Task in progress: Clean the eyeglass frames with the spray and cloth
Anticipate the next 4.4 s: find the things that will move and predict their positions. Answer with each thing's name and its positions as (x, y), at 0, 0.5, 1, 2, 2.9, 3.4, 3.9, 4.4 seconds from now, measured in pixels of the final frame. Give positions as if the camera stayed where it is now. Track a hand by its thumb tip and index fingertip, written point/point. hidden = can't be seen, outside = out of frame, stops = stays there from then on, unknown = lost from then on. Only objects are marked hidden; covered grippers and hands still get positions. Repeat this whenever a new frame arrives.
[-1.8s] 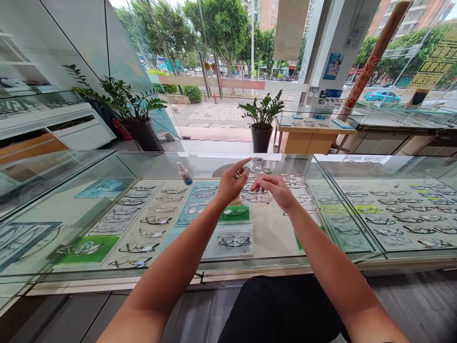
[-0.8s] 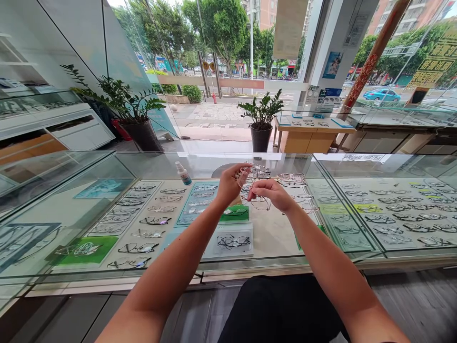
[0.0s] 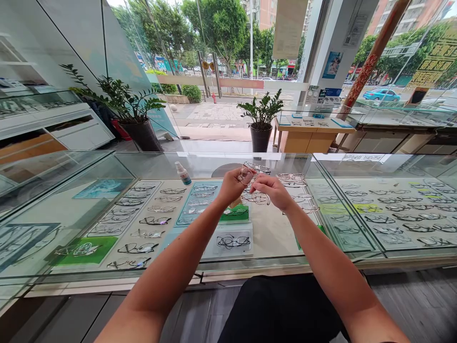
left hand: (255, 174)/(254, 177) (256, 174)/(255, 176) (256, 175)/(256, 177) (258, 176)/(259, 181) (258, 177)/(258, 182) (260, 178)/(251, 187) (259, 177)/(257, 183) (261, 177)/(257, 181)
right hand: (252, 183)/(251, 193) (255, 180)/(253, 189) (256, 179)/(254, 187) (266, 169)/(261, 176) (263, 171)/(259, 177) (263, 172)/(259, 178) (265, 172)/(261, 178) (260, 175)/(256, 177)

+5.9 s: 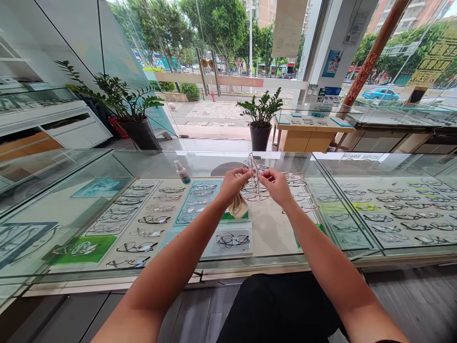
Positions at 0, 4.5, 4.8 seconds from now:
thin dark-framed eyeglasses: (255, 173) (245, 169) (245, 168)
beige cleaning cloth: (238, 206) (228, 203) (229, 201)
left hand: (257, 173)/(251, 177) (245, 172)/(241, 178) (245, 171)/(241, 177)
right hand: (258, 176)/(261, 180) (247, 175)/(249, 180) (251, 171)/(253, 176)

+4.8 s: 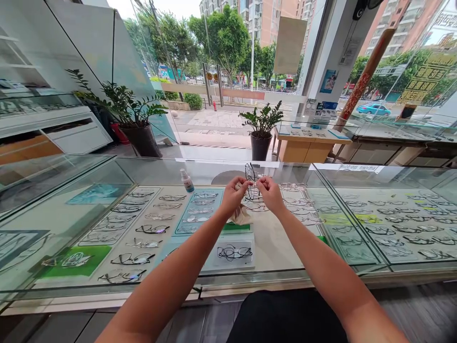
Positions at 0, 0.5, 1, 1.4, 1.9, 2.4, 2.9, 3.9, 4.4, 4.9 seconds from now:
thin dark-framed eyeglasses: (251, 178) (257, 177) (250, 178) (253, 178) (257, 176) stops
beige cleaning cloth: (240, 212) (238, 214) (242, 212) (242, 215) (234, 206) (225, 208) (226, 204) stops
small spray bottle: (187, 181) (187, 181) (187, 181) (187, 181) (187, 181) (187, 181) (187, 181) (226, 186) (235, 190) (236, 191)
left hand: (251, 181)/(246, 186) (255, 185)/(250, 189) (245, 178)/(241, 182) (252, 182)/(248, 186) (237, 177)/(237, 176) (224, 182)/(225, 176) (200, 176)/(177, 166) (222, 165)/(224, 190) (234, 173)/(235, 194) (237, 175)/(237, 194)
right hand: (257, 181)/(258, 186) (267, 177)/(274, 169) (269, 182)/(269, 181) (249, 191)/(251, 181) (249, 188)/(250, 177) (251, 188)/(251, 177) (251, 187)/(249, 180) (245, 192)/(243, 193) (243, 196)/(240, 199) (243, 195)/(240, 198)

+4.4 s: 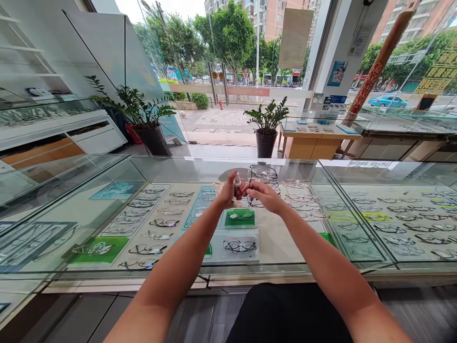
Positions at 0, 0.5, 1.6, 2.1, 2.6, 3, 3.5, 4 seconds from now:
beige cleaning cloth: (220, 190) (220, 190) (220, 190) (220, 190) (220, 190) (232, 198) (235, 189) (244, 195)
small spray bottle: (237, 185) (238, 186) (222, 177) (202, 173) (198, 175) (201, 177) stops
left hand: (237, 169)/(239, 189) (240, 171)/(241, 190) (216, 161)/(226, 177) (208, 175)/(204, 173) (207, 176)/(199, 172) (231, 181)/(225, 175) (229, 172)/(230, 168) (248, 170)/(247, 174)
right hand: (245, 192)/(243, 195) (246, 191)/(243, 194) (258, 180)/(252, 183) (275, 180)/(274, 191) (279, 176)/(282, 189) (281, 172)/(283, 185) (280, 175)/(280, 186) (277, 176)/(274, 185)

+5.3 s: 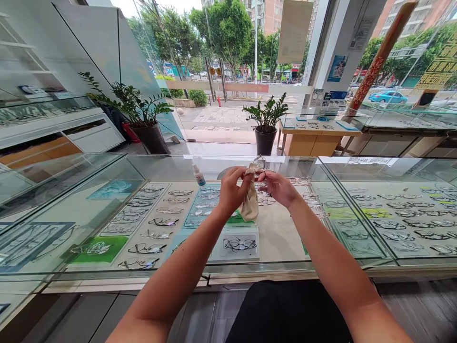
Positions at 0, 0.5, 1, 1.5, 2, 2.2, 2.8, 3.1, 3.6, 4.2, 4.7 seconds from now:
thin dark-framed eyeglasses: (258, 167) (259, 166) (257, 168) (258, 168) (261, 168) (263, 168) (263, 169) (262, 167) (264, 166) (263, 168) (268, 168)
beige cleaning cloth: (249, 195) (242, 192) (241, 185) (244, 187) (246, 189) (245, 191) (243, 190) (243, 190) (247, 192) (249, 183) (254, 178)
left hand: (250, 174)/(253, 176) (244, 166)/(243, 174) (237, 163)/(236, 169) (241, 165)/(242, 171) (245, 166)/(244, 171) (246, 168)/(245, 171) (246, 168)/(244, 170) (249, 171)/(246, 172) (250, 167)/(255, 174) (245, 178)/(247, 175) (249, 187)/(253, 178)
right hand: (265, 172)/(261, 180) (266, 171)/(262, 180) (260, 177)/(257, 187) (256, 180)/(255, 189) (259, 177)/(255, 185) (258, 176)/(254, 183) (259, 174)/(254, 180) (259, 174)/(252, 178) (261, 172)/(254, 174) (268, 168)/(262, 169) (275, 164)/(269, 165)

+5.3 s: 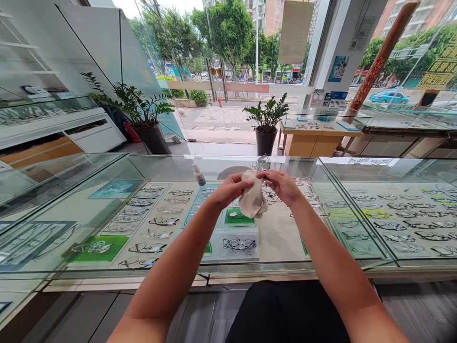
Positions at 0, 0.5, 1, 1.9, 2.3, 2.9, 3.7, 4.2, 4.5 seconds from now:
beige cleaning cloth: (252, 194) (241, 175) (245, 177) (248, 180) (244, 187) (247, 191) (248, 189) (250, 187) (253, 181)
left hand: (253, 182)/(254, 181) (241, 167)/(239, 165) (246, 171)/(244, 164) (249, 170)/(244, 169) (252, 173)/(248, 176) (253, 174)/(249, 177) (255, 175)/(250, 179) (254, 176)/(250, 177) (255, 177)/(253, 174)
right hand: (265, 172)/(258, 176) (261, 174)/(255, 179) (255, 178)/(249, 184) (251, 181)/(247, 189) (250, 184)/(248, 192) (249, 186)/(249, 194) (249, 186)/(250, 193) (249, 185)/(250, 193) (249, 186)/(247, 191)

